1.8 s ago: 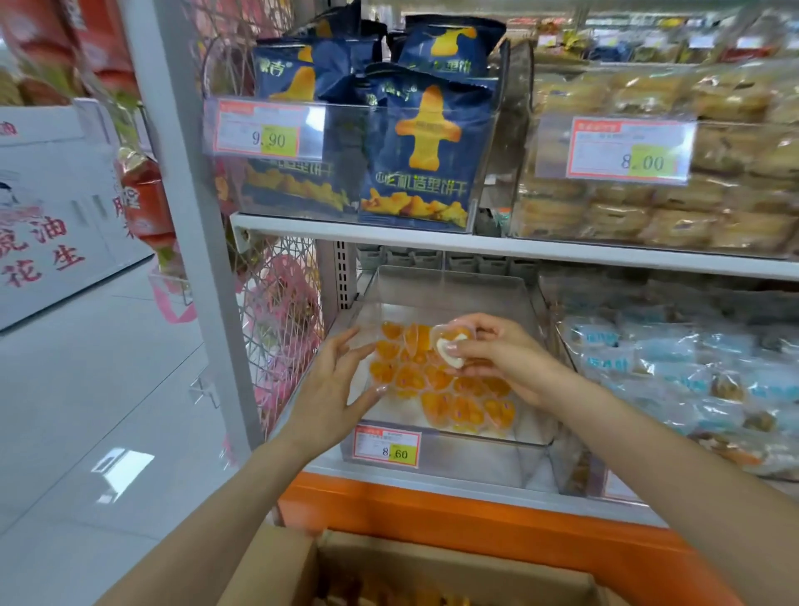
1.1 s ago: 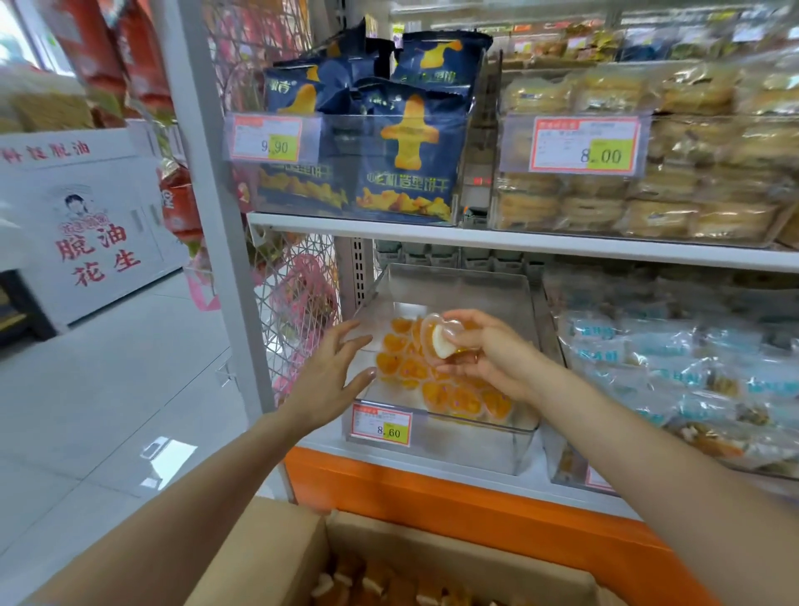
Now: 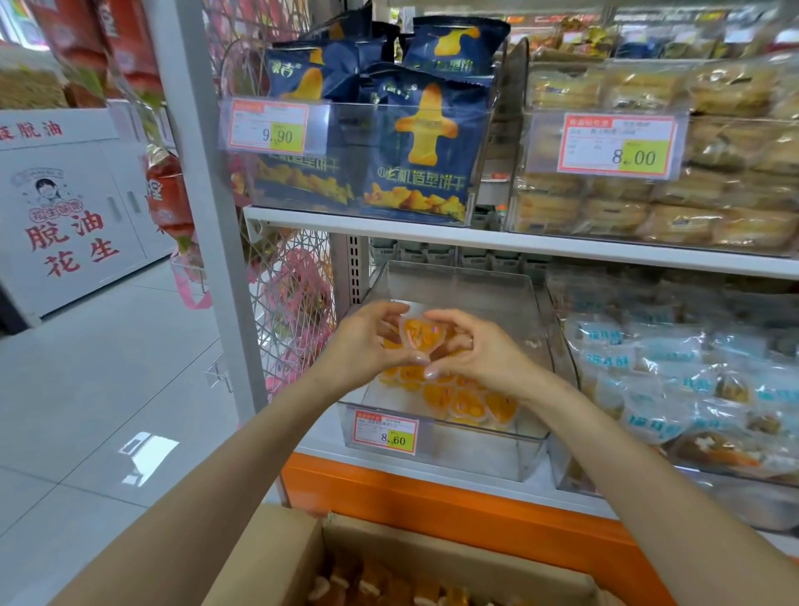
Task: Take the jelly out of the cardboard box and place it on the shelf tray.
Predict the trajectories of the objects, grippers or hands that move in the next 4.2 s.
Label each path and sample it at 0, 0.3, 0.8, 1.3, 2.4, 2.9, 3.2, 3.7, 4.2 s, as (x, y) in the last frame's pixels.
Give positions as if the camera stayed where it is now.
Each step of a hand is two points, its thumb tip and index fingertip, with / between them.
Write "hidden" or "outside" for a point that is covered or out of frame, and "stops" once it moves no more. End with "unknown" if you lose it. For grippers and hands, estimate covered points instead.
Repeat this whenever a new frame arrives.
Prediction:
heart-shaped orange jelly cup: (422, 334) (415, 331) (409, 361) (402, 388) stops
heart-shaped orange jelly cup: (417, 331) (417, 331) (417, 331) (417, 331) hidden (411, 311) (408, 325) (413, 344) (364, 295)
left hand: (425, 356)/(411, 302) (412, 332)/(411, 304) (386, 333)/(376, 301) (383, 338)/(367, 310) (372, 314)/(373, 298) (403, 312)/(400, 297) (400, 315)/(394, 315) (414, 322)/(401, 320) (358, 289)/(351, 282)
right hand: (419, 378)/(420, 316) (405, 360)/(416, 319) (401, 386)/(398, 350) (403, 408)/(406, 372) (418, 320)/(424, 308) (415, 306)/(409, 299) (407, 347)/(388, 282) (407, 367)/(383, 309) (409, 397)/(409, 366)

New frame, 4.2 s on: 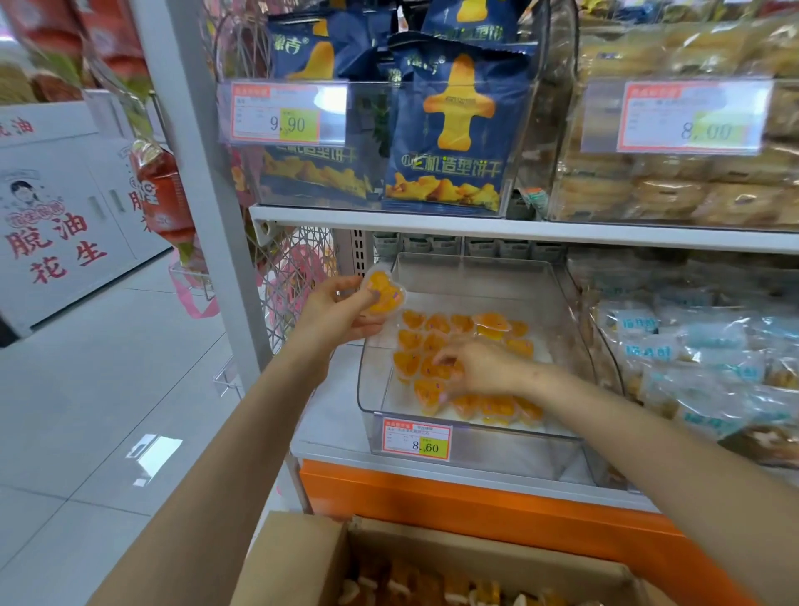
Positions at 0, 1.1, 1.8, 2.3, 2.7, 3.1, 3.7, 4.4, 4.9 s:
heart-shaped orange jelly cup: (427, 392) (406, 398) (430, 389) (429, 393) stops
heart-shaped orange jelly cup: (383, 294) (396, 294) (406, 297) (414, 300) (424, 306) (414, 344) (398, 383) (403, 388) (403, 388)
heart-shaped orange jelly cup: hidden hidden hidden hidden hidden hidden hidden (447, 313) (426, 311)
left hand: (379, 289)/(369, 281) (388, 289)/(384, 286) (396, 293)/(393, 287) (406, 295)/(405, 292) (419, 311)/(403, 303) (365, 282)/(351, 276) (373, 328)/(371, 312) (426, 327)/(427, 309) (416, 316)/(409, 311)
right hand: (435, 398)/(431, 364) (392, 404)/(418, 389) (424, 407)/(415, 362) (422, 396)/(415, 343) (401, 339)/(414, 282) (405, 359)/(411, 326) (383, 402)/(393, 363) (443, 338)/(447, 306) (443, 324)/(442, 289)

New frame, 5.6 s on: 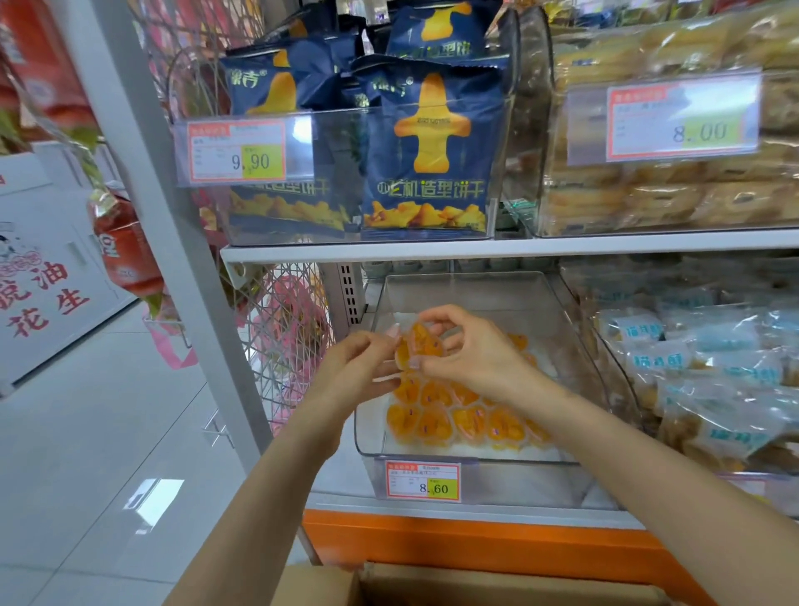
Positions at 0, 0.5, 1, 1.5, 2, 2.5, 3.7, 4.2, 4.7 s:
heart-shaped orange jelly cup: (421, 345) (398, 431) (397, 448) stops
heart-shaped orange jelly cup: (488, 341) (488, 341) (488, 341) (484, 334) (451, 334) (455, 360) (435, 450) stops
left hand: (398, 329)/(406, 344) (364, 358)/(365, 348) (363, 359)/(370, 346) (396, 344)/(409, 343) (439, 354)/(434, 351) (445, 357)/(447, 359) (420, 326)/(423, 314) (466, 360)/(467, 348) outside
right hand: (404, 357)/(413, 316) (392, 452)/(380, 419) (407, 375)/(403, 356) (464, 341)/(494, 323) (443, 354)/(446, 322) (438, 390)/(430, 328) (449, 457)/(446, 454) (462, 429)/(464, 407) outside

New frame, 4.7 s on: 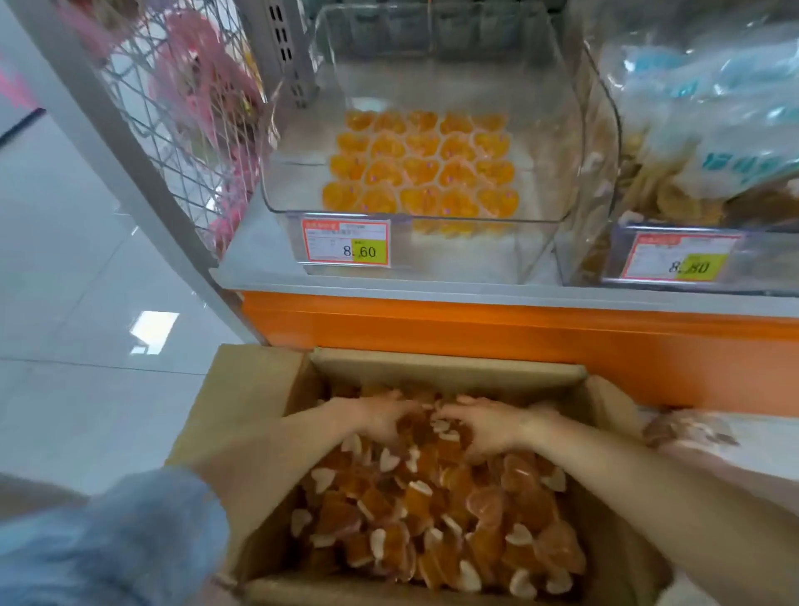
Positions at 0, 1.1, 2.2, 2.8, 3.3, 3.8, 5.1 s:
heart-shaped orange jelly cup: hidden (448, 467) (454, 433) (481, 67) (432, 131) (454, 73) (439, 103)
heart-shaped orange jelly cup: hidden hidden (412, 441) (393, 81) (399, 121) (396, 131) (396, 131)
left hand: (416, 450)/(429, 408) (435, 497)/(430, 433) (415, 466)/(424, 425) (402, 156)/(426, 66) (417, 154)/(403, 105) (417, 83)/(423, 69) (434, 106)/(422, 95)
right hand: (446, 460)/(425, 415) (450, 486)/(433, 442) (453, 449)/(429, 428) (456, 135)/(438, 61) (416, 157)/(412, 115) (434, 96)/(440, 16) (449, 111)/(451, 86)

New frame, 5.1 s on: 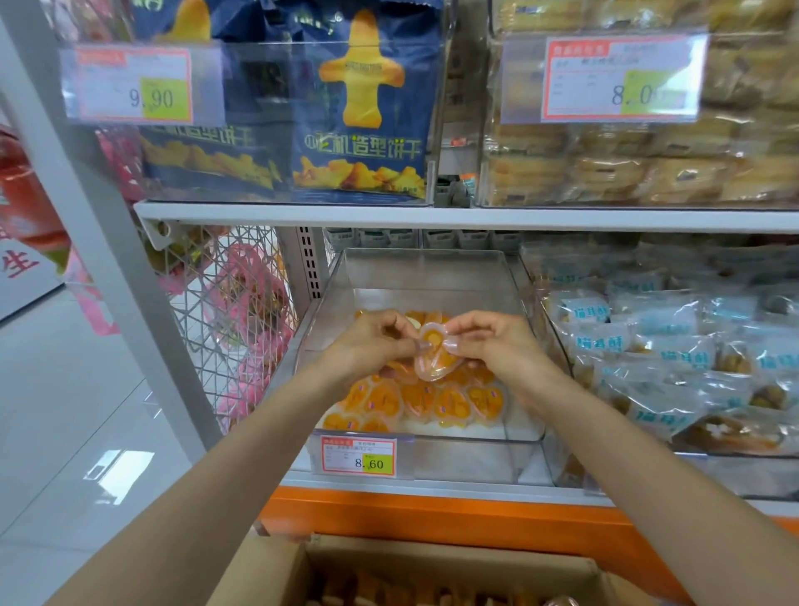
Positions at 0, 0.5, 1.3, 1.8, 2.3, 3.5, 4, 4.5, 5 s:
heart-shaped orange jelly cup: (434, 351) (420, 416) (416, 430) stops
heart-shaped orange jelly cup: (401, 359) (401, 359) (398, 357) (428, 329) (445, 326) (447, 402) (449, 424) (452, 445) (452, 445)
heart-shaped orange jelly cup: hidden (409, 327) (409, 327) (409, 327) (409, 327) (409, 327) (409, 327) (419, 333) (447, 327)
left hand: (430, 345)/(421, 339) (405, 402)/(410, 389) (394, 339)/(393, 335) (417, 315)/(410, 312) (432, 332)/(430, 318) (450, 410)/(448, 399) unknown
right hand: (441, 344)/(442, 331) (437, 414)/(435, 395) (450, 417)/(437, 416) (442, 340)/(450, 321) (448, 326)/(455, 316) (447, 321)/(439, 315) (447, 323)/(435, 316) (455, 308)/(449, 306) (455, 337)/(441, 288)

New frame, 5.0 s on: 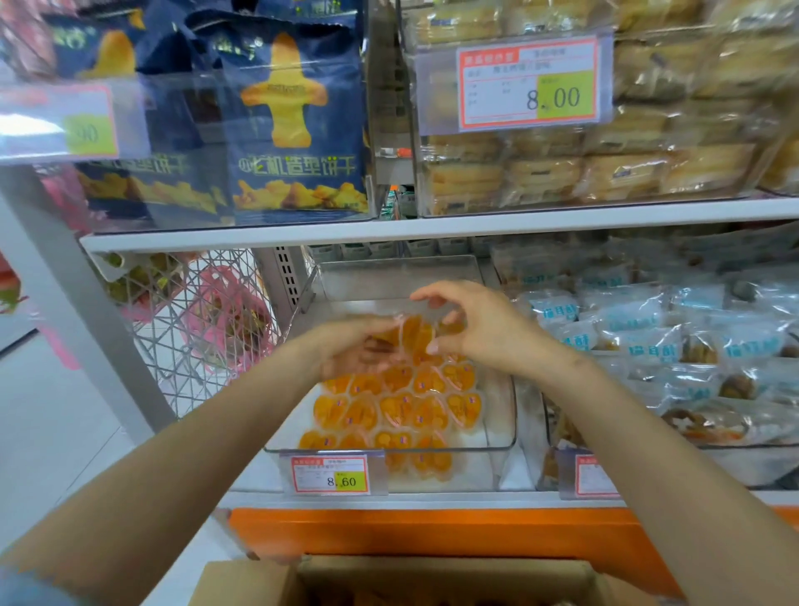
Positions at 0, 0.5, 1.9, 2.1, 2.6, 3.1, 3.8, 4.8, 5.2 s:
heart-shaped orange jelly cup: (413, 337) (407, 344) (468, 447) stops
heart-shaped orange jelly cup: (415, 339) (415, 339) (415, 339) (412, 333) (370, 311) (344, 319) stops
left hand: (411, 323)/(410, 336) (396, 322)/(410, 360) (381, 338)/(380, 336) (339, 300)/(346, 293) (306, 298)/(298, 281) (298, 308)/(301, 295) (294, 304)/(295, 286) outside outside
right hand: (421, 347)/(406, 298) (390, 385)/(392, 313) (419, 323)/(433, 311) (394, 337)/(428, 319) (364, 310)/(369, 305) (340, 312)/(363, 315) (350, 305)/(349, 305) outside outside

